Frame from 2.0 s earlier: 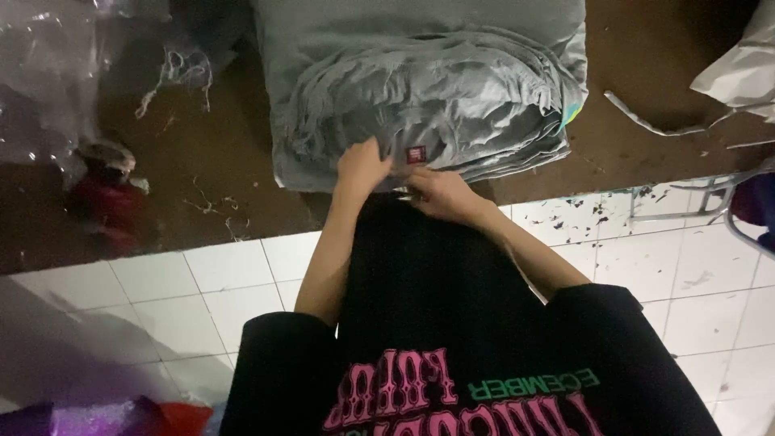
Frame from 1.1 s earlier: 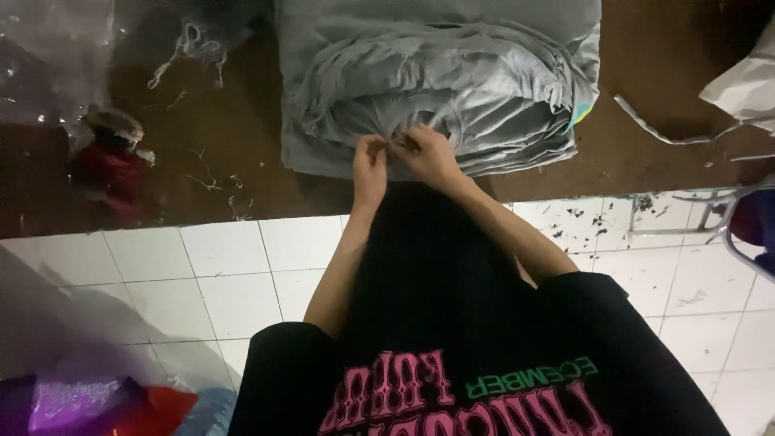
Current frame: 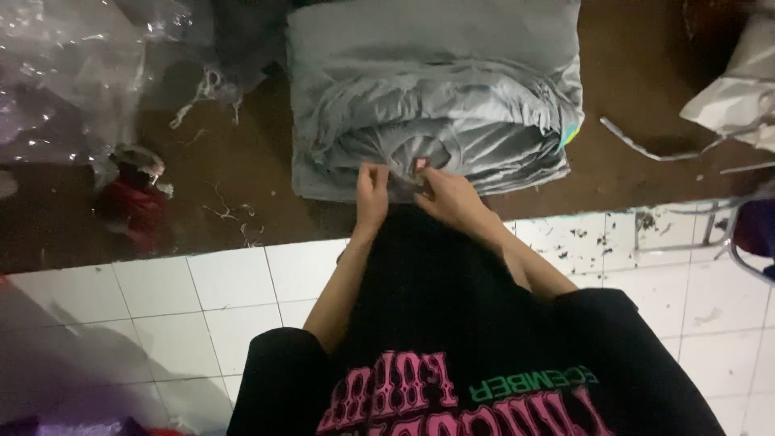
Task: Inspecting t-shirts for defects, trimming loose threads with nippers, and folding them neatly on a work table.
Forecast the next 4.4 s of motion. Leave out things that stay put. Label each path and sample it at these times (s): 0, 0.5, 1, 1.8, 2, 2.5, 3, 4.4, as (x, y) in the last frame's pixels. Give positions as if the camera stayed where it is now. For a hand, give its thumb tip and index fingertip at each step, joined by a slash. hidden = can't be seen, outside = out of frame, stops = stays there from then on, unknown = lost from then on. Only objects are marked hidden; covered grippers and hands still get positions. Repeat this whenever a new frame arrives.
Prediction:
thread nippers with yellow handle: (412, 188) (399, 182) (475, 156) (497, 167) (496, 168) (498, 167) (474, 170) (543, 153)
gray t-shirt: (430, 133) (429, 134) (430, 126) (442, 125) (448, 117) (450, 120) (453, 118) (438, 135)
left hand: (383, 167)/(385, 174) (383, 169)/(385, 174) (331, 234)/(323, 249) (445, 172)/(444, 166) (453, 159)/(449, 151) (457, 149)/(458, 153) (461, 150)/(459, 156) (332, 155)/(332, 146)
right hand: (416, 200)/(424, 185) (399, 188)/(407, 185) (468, 163)/(479, 152) (483, 156)/(478, 158) (485, 149)/(482, 153) (480, 154)/(479, 159) (471, 182)/(479, 177) (525, 150)/(529, 145)

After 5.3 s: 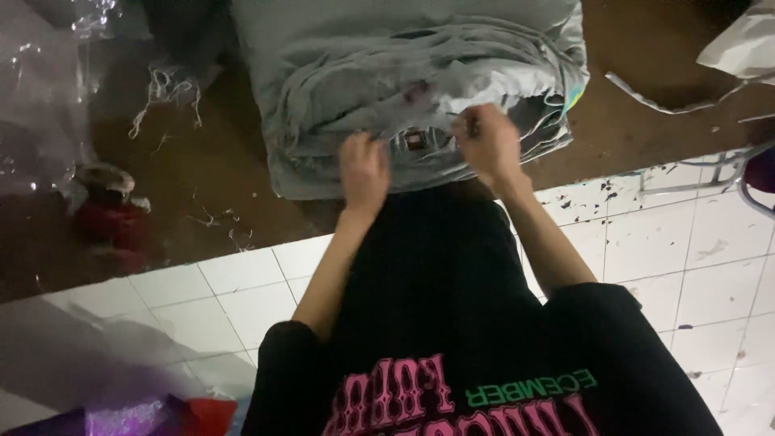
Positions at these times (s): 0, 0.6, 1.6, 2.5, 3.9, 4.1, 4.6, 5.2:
thread nippers with yellow handle: (472, 127) (470, 147) (539, 89) (498, 30) (505, 147) (506, 148) (470, 157) (472, 158)
gray t-shirt: (418, 94) (421, 100) (409, 92) (420, 59) hidden hidden hidden hidden
gray t-shirt: hidden hidden hidden (421, 128) (440, 102) stops
left hand: (382, 150)/(381, 145) (354, 120)/(345, 96) (283, 126)/(279, 121) (362, 78)/(345, 39) (469, 141)/(467, 140) (455, 133)/(452, 136) stops
right hand: (455, 131)/(464, 118) (454, 150)/(463, 142) (527, 73)/(527, 74) (481, 31)/(504, 17) (489, 144)/(489, 132) (490, 143)/(492, 132) (461, 174)/(476, 163) (460, 174)/(473, 167)

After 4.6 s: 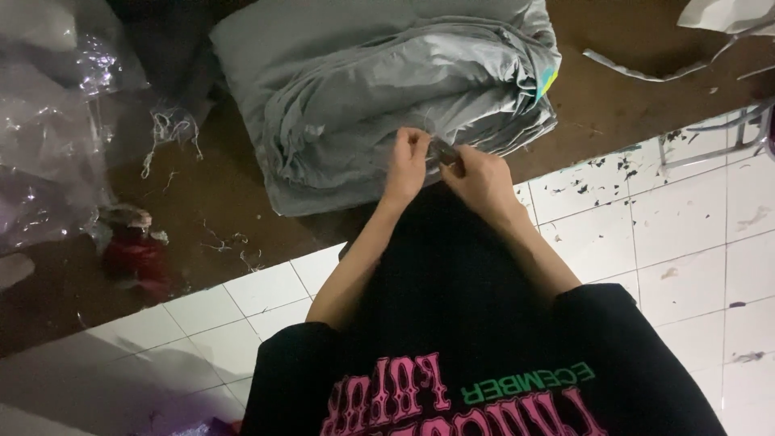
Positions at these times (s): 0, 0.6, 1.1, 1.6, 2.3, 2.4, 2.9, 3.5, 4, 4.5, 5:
thread nippers with yellow handle: (448, 155) (448, 156) (455, 164) (442, 154) (443, 159) (448, 160) (461, 167) (443, 149) (471, 147) (460, 135) (463, 146)
left hand: (426, 137)/(426, 141) (425, 136)/(426, 138) (426, 136)/(426, 140) (426, 139)/(425, 142) (425, 141)/(425, 144) (422, 140)/(423, 144) (423, 138)/(425, 144) (423, 140)/(426, 146) (419, 138)/(418, 145) (410, 141)/(411, 141) (443, 150)/(435, 146)
right hand: (442, 173)/(455, 160) (438, 172)/(450, 164) (440, 175)/(464, 168) (432, 163)/(450, 162) (437, 170)/(445, 160) (445, 172)/(443, 156) (448, 173)/(458, 159) (436, 164)/(452, 157) (448, 147)/(464, 137) (437, 140)/(441, 140) (443, 138)/(456, 148)

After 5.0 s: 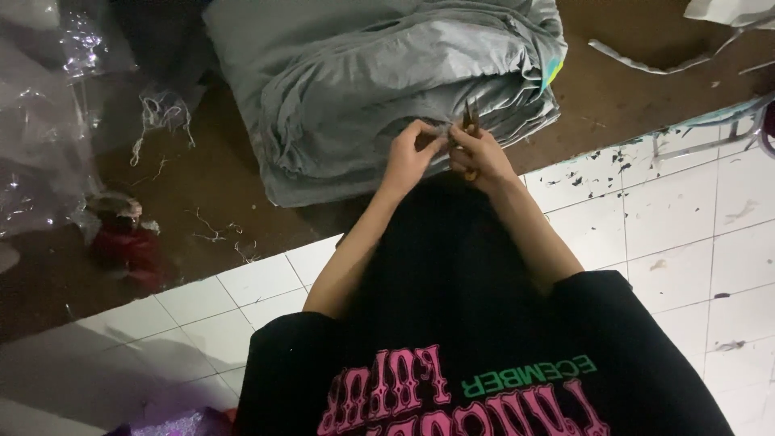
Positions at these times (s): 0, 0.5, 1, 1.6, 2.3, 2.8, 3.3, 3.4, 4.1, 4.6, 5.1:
thread nippers with yellow handle: (470, 136) (475, 138) (475, 137) (449, 146) (406, 145) (382, 143) (374, 169) (372, 168) (389, 155) (387, 155) (393, 167)
gray t-shirt: (414, 97) (414, 98) (415, 96) (415, 97) (402, 112) (399, 113) (399, 116) (399, 115) (399, 111) (401, 109) (391, 114)
left hand: (448, 140)/(440, 136) (420, 129)/(420, 128) (442, 125)/(445, 129) (427, 129)/(432, 140) (357, 190)/(354, 191) (364, 174)/(364, 174) (358, 176)/(360, 172) (357, 178)/(359, 172) (356, 198)/(334, 190) (315, 256)/(312, 263) (375, 149)/(356, 151)
right hand: (449, 128)/(463, 137) (456, 122)/(470, 136) (457, 126)/(470, 137) (450, 156)/(461, 149) (402, 158)/(402, 145) (399, 164)/(396, 140) (381, 181)/(395, 171) (379, 180)/(389, 174) (389, 169)/(387, 151) (398, 167)/(390, 147) (411, 176)/(400, 157)

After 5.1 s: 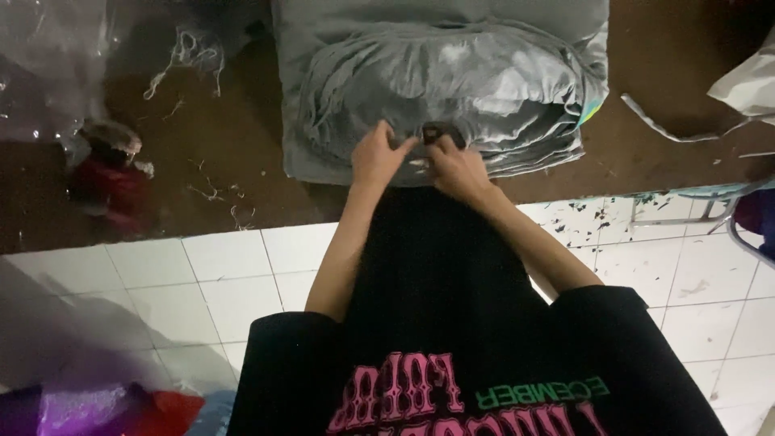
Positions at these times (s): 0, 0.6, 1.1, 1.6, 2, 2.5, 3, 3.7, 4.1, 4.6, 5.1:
thread nippers with yellow handle: (423, 163) (425, 163) (425, 142) (426, 169) (415, 152) (506, 131) (461, 145) (505, 152) (514, 150) (504, 138) (578, 93)
gray t-shirt: (436, 111) (442, 109) (441, 110) (442, 110) (443, 109) (445, 114) (441, 110) (453, 110) (457, 107) (448, 116) (448, 92)
left hand: (413, 141)/(392, 139) (386, 132)/(388, 134) (395, 142)/(402, 134) (397, 140)/(397, 143) (397, 141)/(397, 149) (322, 212)/(317, 216) (443, 143)/(452, 137) (476, 141)/(475, 124) (454, 136)/(445, 131) (373, 153)/(370, 136) (319, 99)/(328, 94)
right hand: (438, 176)/(432, 156) (430, 171)/(431, 160) (420, 148)/(424, 144) (422, 186)/(425, 169) (420, 162)/(425, 152) (492, 136)/(506, 128) (456, 146)/(481, 124) (502, 125)/(499, 138) (503, 128)/(502, 138) (508, 142)/(509, 127) (543, 90)/(566, 97)

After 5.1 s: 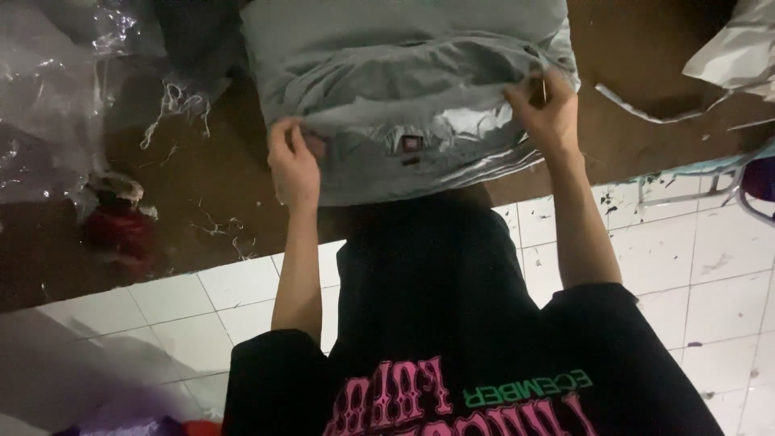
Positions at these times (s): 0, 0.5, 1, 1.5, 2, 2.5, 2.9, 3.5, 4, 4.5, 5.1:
thread nippers with yellow handle: (541, 90) (488, 37) (506, 87) (486, 160) (458, 160) (457, 156) (469, 146) (481, 140) (468, 142) (468, 148) (473, 131)
gray t-shirt: (414, 107) (407, 79) hidden hidden hidden hidden hidden hidden hidden hidden hidden
gray t-shirt: (418, 151) (418, 151) (418, 151) (439, 107) (455, 103) (457, 101) (457, 100) (466, 95) (481, 88) (466, 93) (436, 100)
left hand: (293, 131)/(301, 124) (327, 75)/(303, 71) (385, 142)/(387, 125) (444, 145)/(444, 145) (437, 143)/(438, 141) (439, 149)/(439, 146) (434, 147)/(436, 147) (425, 136)/(426, 137) (444, 139)/(442, 142) (443, 139)/(443, 142) (452, 142)/(442, 134)
right hand: (507, 91)/(530, 95) (476, 41)/(496, 33) (491, 86)/(496, 69) (470, 166)/(485, 152) (447, 172)/(461, 157) (448, 163)/(456, 154) (453, 144)/(462, 142) (461, 132)/(462, 145) (462, 153)/(474, 134) (466, 158)/(472, 148) (457, 131)/(456, 134)

